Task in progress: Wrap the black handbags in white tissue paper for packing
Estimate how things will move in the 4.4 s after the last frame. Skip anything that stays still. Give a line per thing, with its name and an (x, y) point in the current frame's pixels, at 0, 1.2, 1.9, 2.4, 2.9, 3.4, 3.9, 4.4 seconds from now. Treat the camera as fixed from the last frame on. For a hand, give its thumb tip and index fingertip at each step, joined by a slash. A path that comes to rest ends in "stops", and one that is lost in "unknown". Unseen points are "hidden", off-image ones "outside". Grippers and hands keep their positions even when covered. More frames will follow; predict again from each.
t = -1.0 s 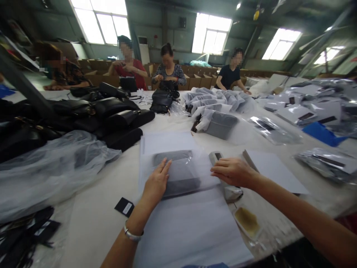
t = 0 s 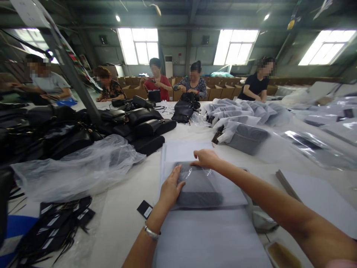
tissue-wrapped black handbag: (196, 185) (195, 153) (261, 151) stops
black leather handbag: hidden hidden hidden (74, 246) (64, 256) (103, 233) (202, 219) (203, 188)
left hand: (182, 182)/(181, 165) (183, 155)/(172, 145) (244, 161)/(239, 144) (177, 193)/(175, 176) (77, 232)/(69, 223) (69, 246)/(80, 229) (187, 245)/(182, 218) (159, 192)/(157, 184)
right hand: (192, 163)/(197, 157) (208, 153)/(209, 138) (276, 147)/(278, 141) unknown

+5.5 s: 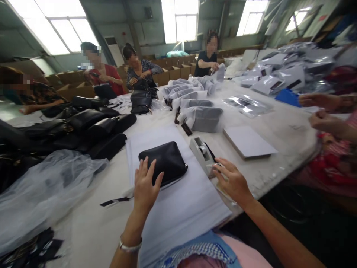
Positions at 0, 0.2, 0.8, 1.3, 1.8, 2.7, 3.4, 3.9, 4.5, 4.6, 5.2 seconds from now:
white tissue paper sheet: (173, 192) (173, 192) (173, 192) (173, 192) (151, 144) (156, 138) (157, 139) (152, 137) (155, 142) (158, 147) (162, 160)
left hand: (161, 173)/(155, 160) (170, 170)/(164, 158) (168, 172)/(164, 159) (165, 173)/(163, 158) (166, 175)/(165, 159) (150, 128)/(148, 129) (157, 134)/(151, 134) (150, 122)/(148, 128) (144, 149)/(148, 144) (141, 154)/(147, 151) (156, 178)/(155, 175)
right hand: (215, 171)/(210, 166) (227, 191)/(226, 180) (219, 175)/(219, 168) (165, 133)/(164, 132) (165, 130)/(164, 131) (164, 126)/(163, 121) (157, 129)/(154, 127) (159, 129)/(158, 130) (167, 141)/(162, 139) (170, 144)/(163, 140) (182, 164)/(173, 164)

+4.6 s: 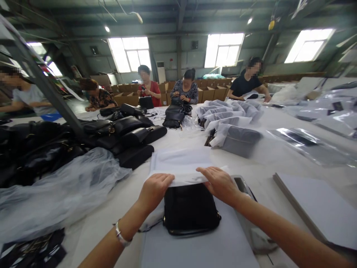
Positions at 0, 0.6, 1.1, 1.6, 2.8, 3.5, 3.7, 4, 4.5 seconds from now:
black leather handbag: (190, 206) (190, 206) (189, 199) (188, 203) (191, 209) (191, 211) (192, 212) (192, 213) (189, 213)
white tissue paper sheet: (187, 176) (190, 197) (192, 202) (187, 252) (190, 259) (190, 258) (191, 257) (191, 257) (194, 227)
left hand: (167, 181)/(174, 178) (180, 224)/(178, 216) (194, 245)/(196, 220) (194, 247)/(195, 223) (194, 242)/(194, 215) (194, 241)/(193, 215) (195, 242)/(193, 215) (197, 244)/(195, 217) (186, 243)/(187, 236)
right hand: (204, 179)/(196, 172) (214, 211)/(202, 207) (227, 247)/(215, 241) outside outside outside outside outside (210, 244)/(211, 228)

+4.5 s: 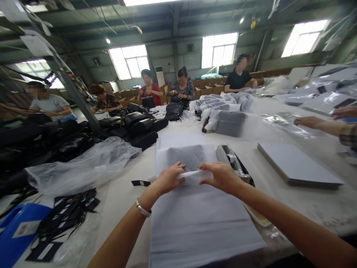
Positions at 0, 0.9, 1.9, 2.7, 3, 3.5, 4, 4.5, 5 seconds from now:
white tissue paper sheet: (190, 171) (188, 163) stops
strip of clear tape: hidden hidden hidden (248, 182) (256, 176) (198, 151) (196, 151) (196, 154) (196, 154)
left hand: (185, 180)/(185, 179) (176, 160)/(176, 159) (188, 171)/(190, 161) stops
right hand: (201, 178)/(202, 170) (198, 158)/(199, 157) (241, 168)/(239, 172) (252, 185)/(251, 189) (267, 179)/(256, 177) (200, 156)/(201, 157) (201, 147)/(203, 142) (237, 166)/(238, 171) (250, 180)/(246, 181)

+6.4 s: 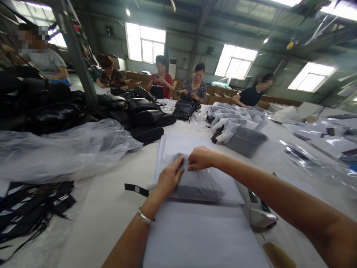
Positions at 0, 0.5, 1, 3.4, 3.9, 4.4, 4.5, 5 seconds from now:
black leather handbag: (195, 180) (196, 178) (201, 179) (233, 146) stops
white tissue paper sheet: (196, 180) (197, 175) (192, 176) (243, 150) stops
black leather handbag: (148, 136) (148, 136) (148, 136) (148, 136) (149, 134) (151, 133) (157, 134) (202, 186)
left hand: (183, 169)/(184, 156) (179, 170)/(183, 158) (204, 174)/(201, 162) (141, 128)/(139, 126) unknown
right hand: (189, 169)/(192, 166) (200, 157)/(205, 156) (209, 202)/(202, 179) unknown

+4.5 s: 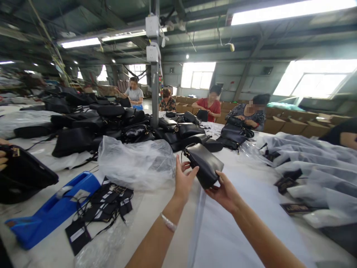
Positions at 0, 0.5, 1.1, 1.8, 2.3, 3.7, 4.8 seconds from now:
black leather handbag: (205, 165) outside hidden hidden hidden hidden hidden
left hand: (197, 166)/(178, 155) outside/(241, 253) unknown
right hand: (215, 172)/(212, 174) outside outside outside unknown

